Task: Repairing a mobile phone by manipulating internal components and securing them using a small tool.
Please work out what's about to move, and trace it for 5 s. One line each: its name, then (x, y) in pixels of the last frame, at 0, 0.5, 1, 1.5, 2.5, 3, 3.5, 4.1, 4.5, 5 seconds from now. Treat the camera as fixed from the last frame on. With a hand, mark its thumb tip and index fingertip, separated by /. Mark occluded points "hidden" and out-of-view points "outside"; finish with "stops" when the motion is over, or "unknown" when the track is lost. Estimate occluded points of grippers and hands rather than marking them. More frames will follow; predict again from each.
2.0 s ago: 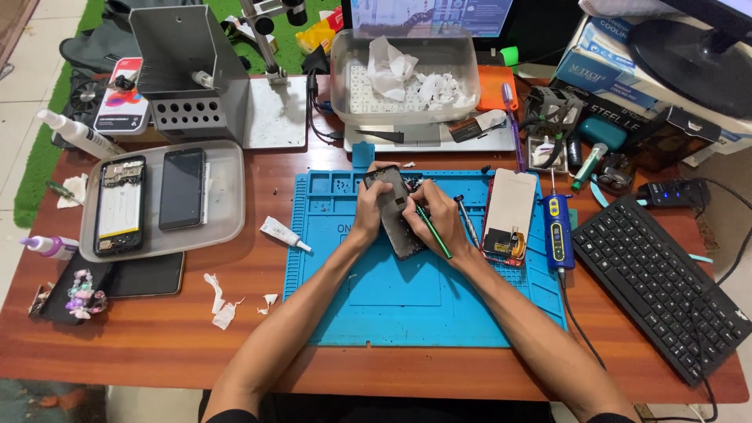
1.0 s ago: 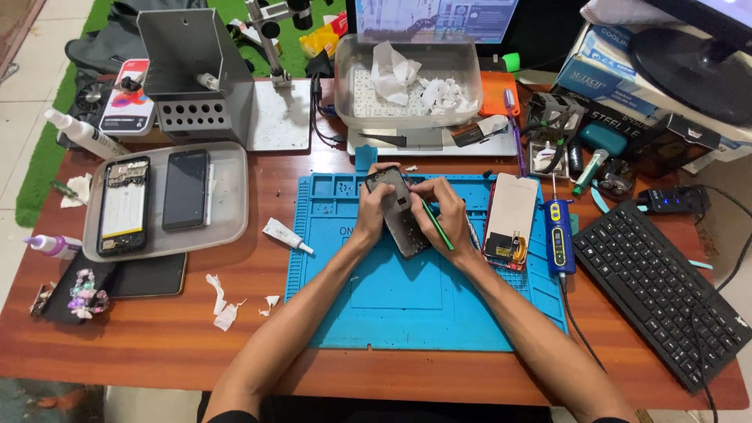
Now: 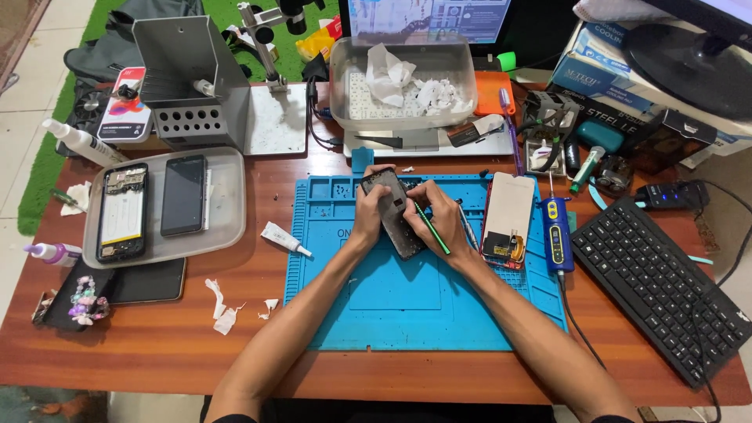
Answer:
left hand: (387, 187)/(394, 170) (390, 190)/(399, 175) (393, 181)/(397, 182) (386, 192)/(392, 183) (394, 178)/(398, 182) (385, 187)/(391, 181) (386, 191)/(391, 191) (385, 191)/(389, 192) (384, 189)/(385, 189) (385, 185)/(385, 184)

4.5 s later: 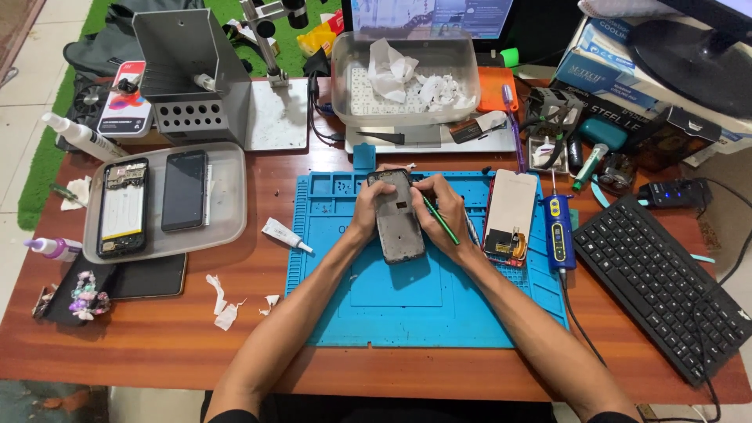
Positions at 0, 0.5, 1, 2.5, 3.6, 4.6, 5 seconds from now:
left hand: (385, 186)/(386, 185) (386, 182)/(386, 181) (392, 181)/(391, 178) (385, 177)/(403, 176) (392, 180)/(403, 167) (394, 177)/(398, 176) (387, 179)/(394, 179)

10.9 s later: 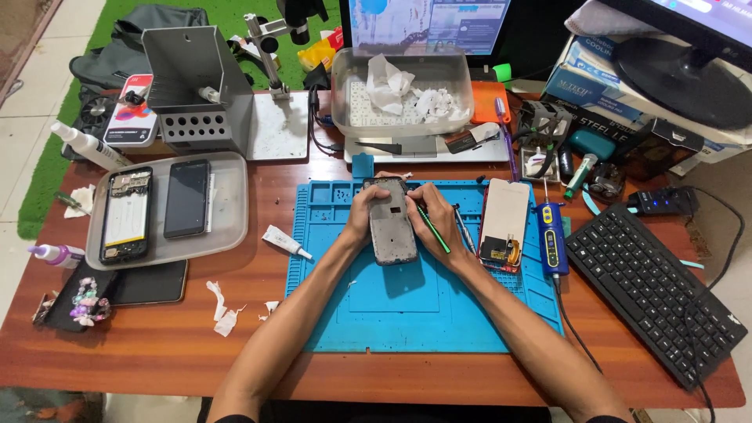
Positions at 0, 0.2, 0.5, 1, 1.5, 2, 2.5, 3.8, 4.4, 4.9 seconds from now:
gray phone frame: (391, 221) (390, 222) (390, 223) (391, 224) (391, 223) (385, 223) (381, 223) (392, 218) (452, 225) (393, 212)
green precision tool: (431, 227) (431, 226) (434, 230) (433, 229) (433, 226) (438, 224) (441, 221) (414, 238) stops
blue corded rotary tool: (552, 239) (552, 239) (552, 239) (552, 239) (552, 239) (552, 239) (552, 239) (552, 239) (553, 240) (538, 211)
left hand: (388, 191)/(391, 192) (389, 189)/(393, 190) (388, 187)/(395, 191) (392, 183)/(400, 188) (394, 182)/(398, 186) (391, 186)/(404, 190) (384, 189)/(404, 190) (373, 170)/(420, 175) (442, 171)/(481, 205) (397, 160)/(430, 201)
right hand: (408, 197)/(411, 202) (409, 197)/(411, 201) (410, 197)/(413, 201) (409, 198)/(411, 202) (408, 197)/(410, 201) (409, 195)/(410, 197) (409, 196)/(410, 194) (454, 227)/(450, 209) (535, 228)/(558, 228) (508, 220)/(513, 192)

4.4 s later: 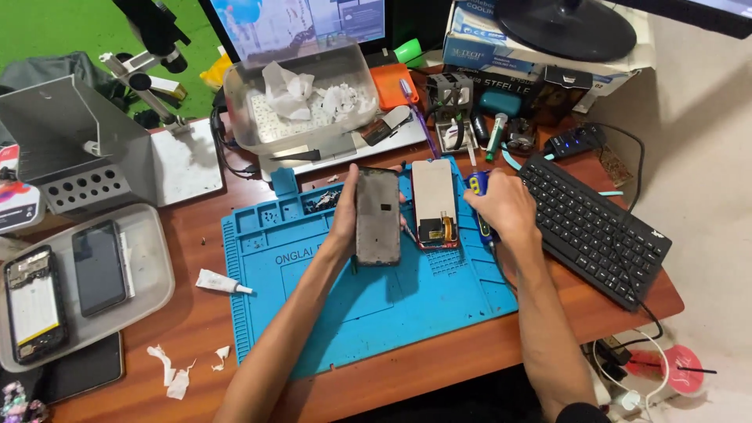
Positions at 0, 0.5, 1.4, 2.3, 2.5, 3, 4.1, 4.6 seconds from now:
gray phone frame: (377, 216) (314, 217) (284, 220) stops
blue corded rotary tool: (483, 207) (450, 187) (412, 228) stops
left hand: (353, 165)/(402, 189) (304, 163)/(351, 197) (299, 169)/(326, 219) (304, 169)/(325, 222) (305, 170)/(327, 221) (305, 171)/(328, 216) stops
right hand: (465, 199)/(487, 193) (426, 200)/(427, 171) (389, 238)/(397, 225) (388, 235)/(392, 222) (388, 237)/(393, 223) (383, 241)/(390, 227) stops

